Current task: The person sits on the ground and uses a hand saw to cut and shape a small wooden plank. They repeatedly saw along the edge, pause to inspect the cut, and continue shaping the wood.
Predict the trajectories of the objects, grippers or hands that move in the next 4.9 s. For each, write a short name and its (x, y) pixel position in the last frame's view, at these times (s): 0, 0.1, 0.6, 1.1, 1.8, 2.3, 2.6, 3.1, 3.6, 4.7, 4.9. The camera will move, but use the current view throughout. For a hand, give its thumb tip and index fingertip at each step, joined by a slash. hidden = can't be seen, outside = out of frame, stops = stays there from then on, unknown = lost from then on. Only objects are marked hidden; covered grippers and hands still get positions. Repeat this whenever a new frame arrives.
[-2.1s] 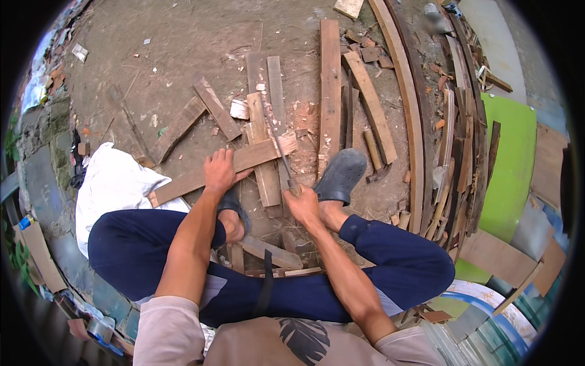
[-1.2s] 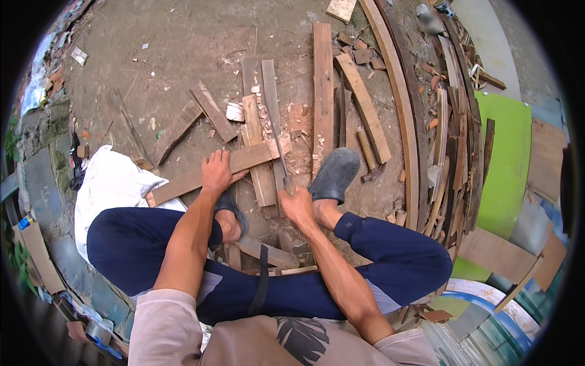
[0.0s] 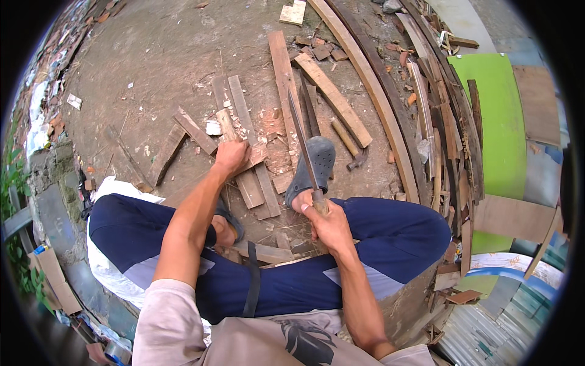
wooden plank with notched end: (216, 174) (216, 173) (215, 174) (217, 177) (214, 180) (212, 177) (207, 180) (207, 179) (210, 177) (233, 153) (247, 137)
machete with wooden handle: (304, 153) (306, 152) (295, 162) (293, 159) (292, 156) (284, 171) (264, 169) (264, 160) (255, 169) (378, 97) (405, 106)
left hand: (250, 149)/(244, 150) (250, 153)/(243, 152) (250, 154)/(245, 152) (249, 150)/(244, 149) (255, 149)/(248, 147) (242, 176)/(220, 155) (235, 179)/(214, 162) (234, 178)/(214, 164) (233, 176)/(213, 161) (258, 158)/(245, 134) (266, 163)/(236, 131)
right hand: (305, 206)/(307, 212) (305, 206)/(308, 210) (296, 206)/(302, 207) (294, 204)/(301, 206) (293, 201)/(300, 204) (286, 206)/(298, 210) (274, 205)/(287, 201) (260, 195)/(272, 194) (261, 202)/(270, 200) (311, 138)/(324, 130) (323, 148)/(339, 137)

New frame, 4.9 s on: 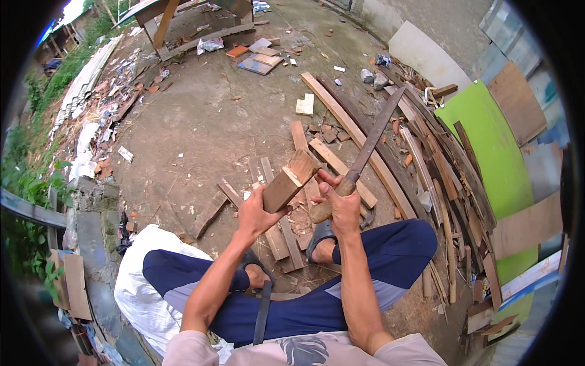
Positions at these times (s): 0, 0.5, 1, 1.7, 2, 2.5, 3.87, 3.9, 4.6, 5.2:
wooden plank with notched end: (277, 192) (281, 208) (273, 219) (236, 224) (247, 217) (313, 190) (287, 184) stops
machete with wooden handle: (367, 150) (386, 144) (326, 145) (313, 140) (353, 143) (332, 162) (290, 187) (289, 188) (297, 187) (299, 176)
left hand: (290, 210)/(269, 188) (291, 221)/(259, 199) (280, 226)/(262, 211) (226, 232)/(230, 206) (235, 238)/(238, 193) (324, 197)/(315, 170) (280, 195)/(273, 175) (279, 196)/(272, 176) (290, 193)/(281, 174) (293, 188)/(284, 169)
right hand: (322, 185)/(333, 180) (318, 198)/(337, 186) (287, 205)/(298, 200) (286, 208)/(294, 201) (315, 191)/(320, 189) (313, 216)/(318, 215) (293, 239)/(299, 235) (293, 242)/(300, 239) (299, 240)/(303, 235) (301, 233)/(306, 238)

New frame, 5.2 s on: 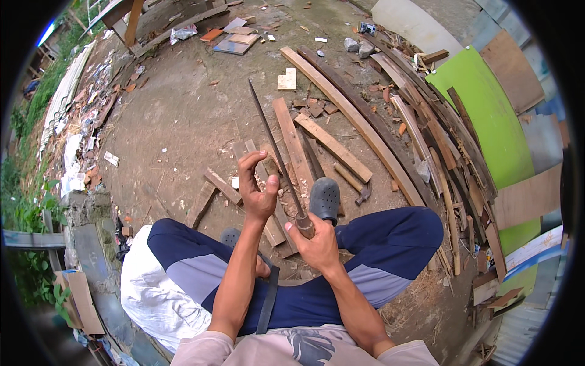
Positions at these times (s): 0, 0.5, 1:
machete with wooden handle: (280, 160) (264, 170) (262, 170)

